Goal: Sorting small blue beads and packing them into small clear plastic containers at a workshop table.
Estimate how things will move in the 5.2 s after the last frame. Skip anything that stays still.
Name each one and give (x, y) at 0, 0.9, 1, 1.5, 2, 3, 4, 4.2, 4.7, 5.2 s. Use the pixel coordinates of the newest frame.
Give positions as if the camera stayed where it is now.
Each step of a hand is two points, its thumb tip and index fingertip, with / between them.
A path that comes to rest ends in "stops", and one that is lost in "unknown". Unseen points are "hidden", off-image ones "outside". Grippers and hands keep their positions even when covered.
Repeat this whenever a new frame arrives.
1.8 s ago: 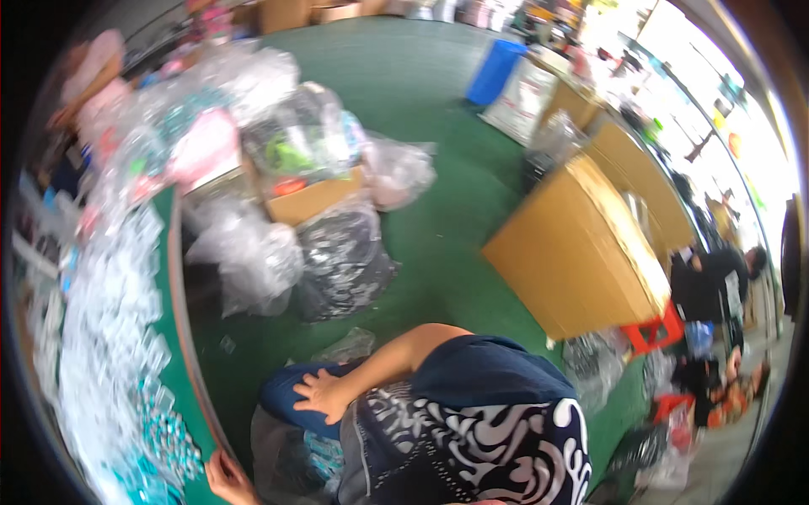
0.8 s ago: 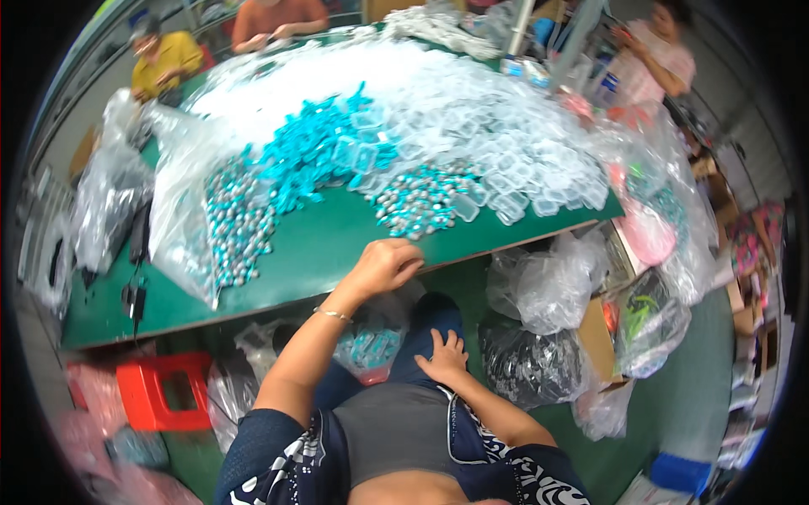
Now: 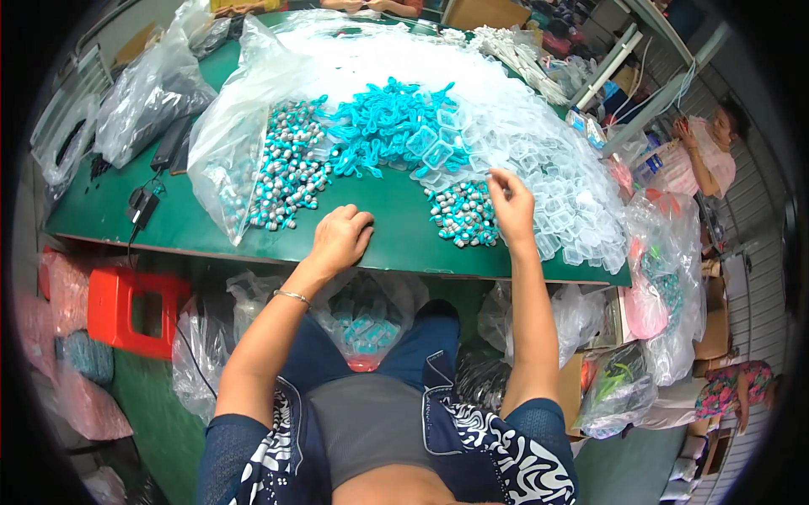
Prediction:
bunch of clear plastic containers: (575, 227) (574, 238) (576, 232) (549, 213) (521, 196) (401, 198) stops
left hand: (369, 230)/(368, 222) (514, 267)/(531, 236) (532, 270)/(551, 236) (533, 296)/(553, 283) (540, 282)/(550, 257) (506, 265)/(511, 256) (493, 247)/(496, 243) (497, 241)/(501, 237) (494, 190)/(501, 193) (483, 206)/(491, 210)
right hand: (489, 182)/(490, 172) (604, 237)/(617, 247) (599, 231)/(611, 238) (575, 209)/(586, 207) (550, 171)/(543, 163) (450, 163)/(456, 139) (511, 248)/(522, 231) (491, 265)/(505, 248) (398, 267)/(403, 241) (401, 267)/(404, 241)

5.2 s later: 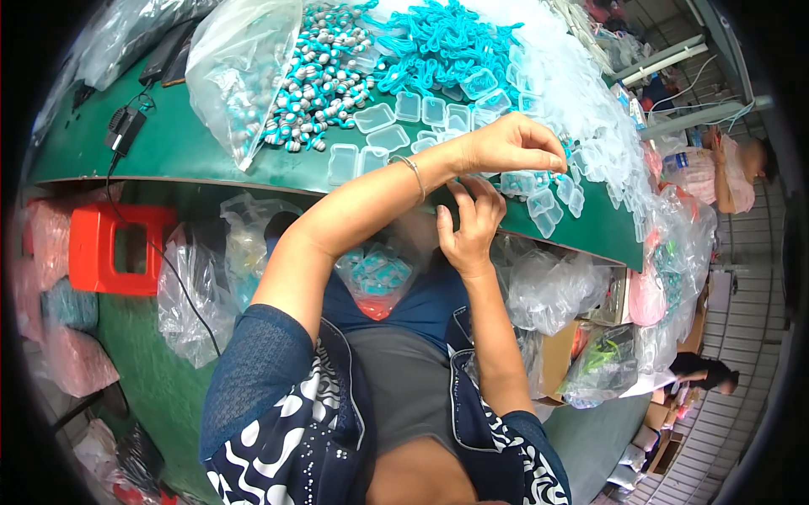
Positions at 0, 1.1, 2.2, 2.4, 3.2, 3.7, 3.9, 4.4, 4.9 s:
coiled blue cord: hidden hidden (401, 71) (418, 83) (400, 173) (402, 180) (408, 184) stops
left hand: (556, 167)/(562, 172) (388, 205)/(397, 176) (392, 202)/(389, 179) (397, 202)/(392, 178) (399, 194)/(394, 160) (397, 196)/(397, 165) (354, 157)/(351, 140) (330, 148)/(335, 141) (361, 171)/(373, 161)
right hand: (439, 209)/(450, 182) (405, 194)/(406, 163) (408, 76)/(403, 72) (426, 89)/(425, 80) (416, 181)/(416, 173) (421, 183)/(416, 171) (439, 183)/(435, 171) (457, 179)/(461, 170) (462, 181)/(460, 175)

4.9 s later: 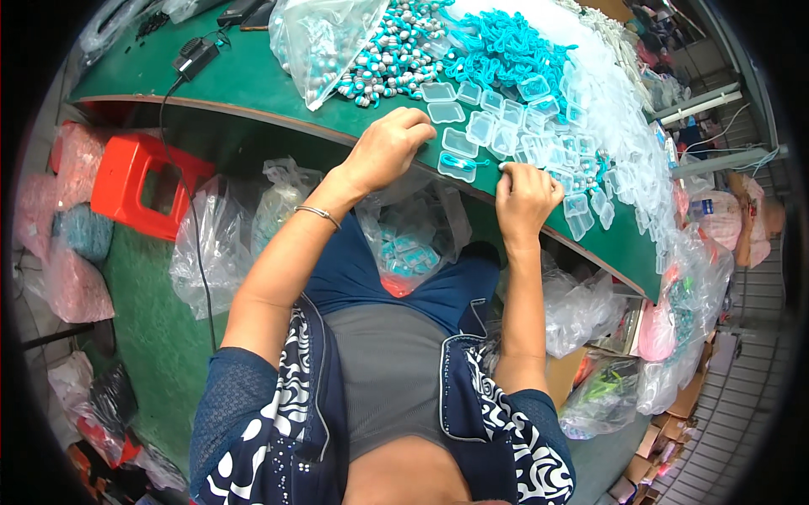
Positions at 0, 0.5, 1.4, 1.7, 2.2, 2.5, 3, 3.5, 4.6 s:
blue and grey bead: (503, 167) (504, 169) (466, 175) (463, 173) (462, 177) stops
blue and grey bead: hidden (426, 137) (440, 157) (446, 166) (442, 171) (442, 173) (441, 173) (441, 172) hidden
left hand: (417, 142)/(431, 133) (419, 142)/(420, 131) (442, 169)/(445, 160) (446, 176)/(454, 148) (441, 185)/(450, 152) (442, 185)/(449, 152) (441, 186)/(450, 152) (442, 185)/(451, 151) (443, 186)/(454, 161)
right hand: (506, 173)/(505, 166) (501, 171)/(508, 163) (466, 179)/(470, 172) (472, 178)/(475, 169) (483, 179)/(485, 168) (483, 186)/(484, 177) (475, 177)/(476, 165) (465, 171)/(464, 159) (475, 148)/(475, 136)

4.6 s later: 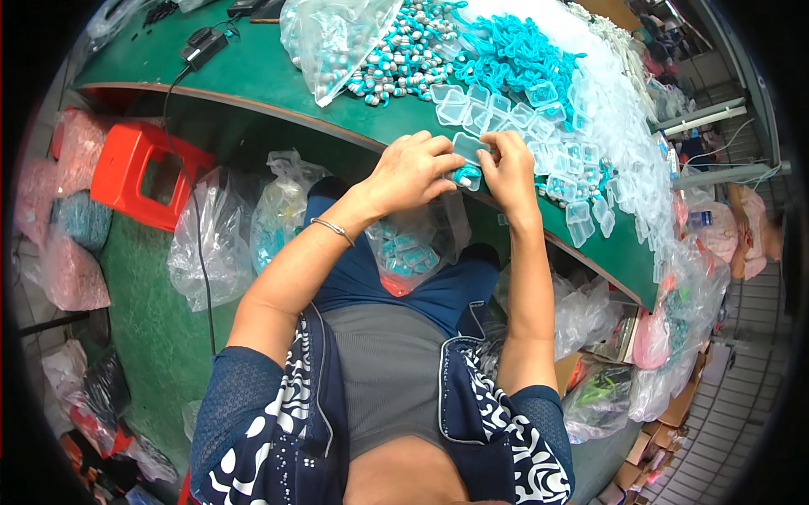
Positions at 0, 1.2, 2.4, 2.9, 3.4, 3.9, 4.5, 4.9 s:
clear hinged plastic container: (468, 162) (463, 168) (463, 173) (461, 180) (431, 230) hidden hidden hidden
clear hinged plastic container: hidden hidden hidden hidden (477, 128) (467, 161) (463, 156) (464, 155)
coiled blue cord: (466, 173) (464, 170) (463, 173) (461, 180) (431, 230) hidden hidden hidden
left hand: (448, 188)/(461, 163) (448, 186)/(453, 164) (446, 181)/(459, 157) (453, 182)/(453, 169) (425, 235)/(421, 224) (437, 187)/(447, 161) (455, 182)/(448, 163) (457, 180)/(449, 163)
right hand: (481, 152)/(482, 140) (471, 181)/(480, 171) (464, 188)/(472, 176) (462, 185)/(468, 170) (478, 139)/(476, 129) (501, 164)/(491, 151) (475, 84)/(487, 85) (478, 85)/(481, 84)

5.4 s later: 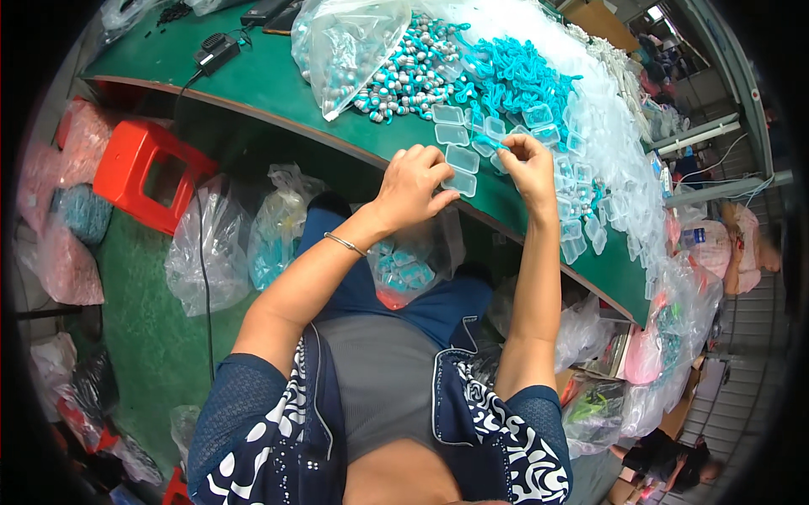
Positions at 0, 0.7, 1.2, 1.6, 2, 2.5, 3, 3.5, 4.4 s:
coiled blue cord: (490, 139) (462, 179) (461, 181) (465, 184) (466, 185) (453, 179) (442, 175) (453, 179) (451, 181)
left hand: (453, 196)/(448, 179) (454, 194)/(455, 165) (453, 196)/(455, 170) (456, 198)/(459, 172) (454, 184)/(457, 161) (448, 168)/(460, 154) (422, 153)/(428, 141) (439, 163)/(449, 154) (436, 170)/(446, 161)
right hand: (499, 150)/(500, 145) (493, 182)/(495, 172) (502, 175)/(508, 163) (495, 167)/(501, 156) (502, 171)/(507, 163) (460, 180)/(466, 171) (544, 215)/(545, 209) (570, 208)/(572, 203) (583, 210)/(584, 201)

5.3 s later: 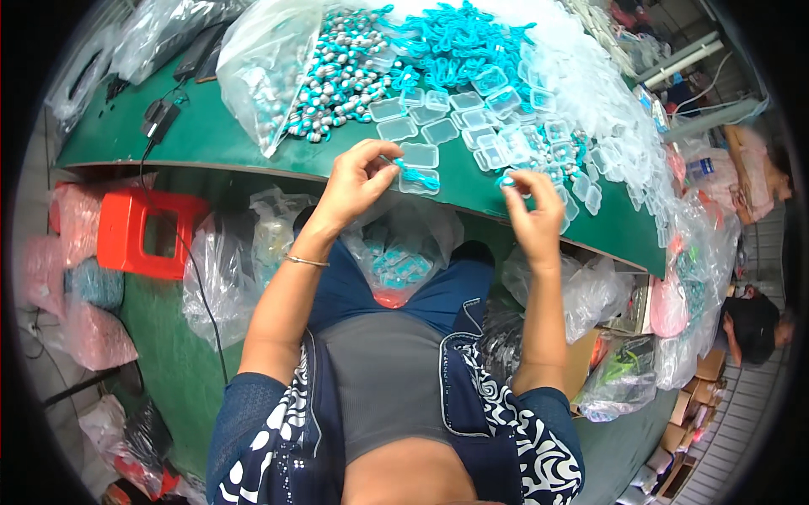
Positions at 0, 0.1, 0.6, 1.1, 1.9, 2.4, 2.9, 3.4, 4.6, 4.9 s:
coiled blue cord: (417, 175) (421, 174) (427, 178) (426, 177) (432, 179) (433, 171) (436, 173) (422, 176) stops
blue and grey bead: (506, 182) (473, 184) (467, 180) (466, 182) (473, 175) (439, 182) (443, 176) (449, 169) (436, 178) (431, 181)
left hand: (394, 171)/(399, 155) (395, 167)/(398, 152) (410, 177)/(414, 161) (408, 176)/(410, 160) (416, 176)/(419, 162) (432, 170)/(428, 158) (431, 178)/(430, 168) (371, 120)/(368, 118) (385, 162)/(387, 151) (411, 182)/(413, 174)
right hand: (508, 189)/(511, 176) (474, 192)/(480, 180) (469, 192)/(473, 181) (467, 191)/(470, 177) (471, 184)/(471, 169) (430, 183)/(435, 167) (440, 183)/(444, 171) (450, 180)/(455, 171) (441, 188)/(443, 177) (437, 189)/(439, 181)

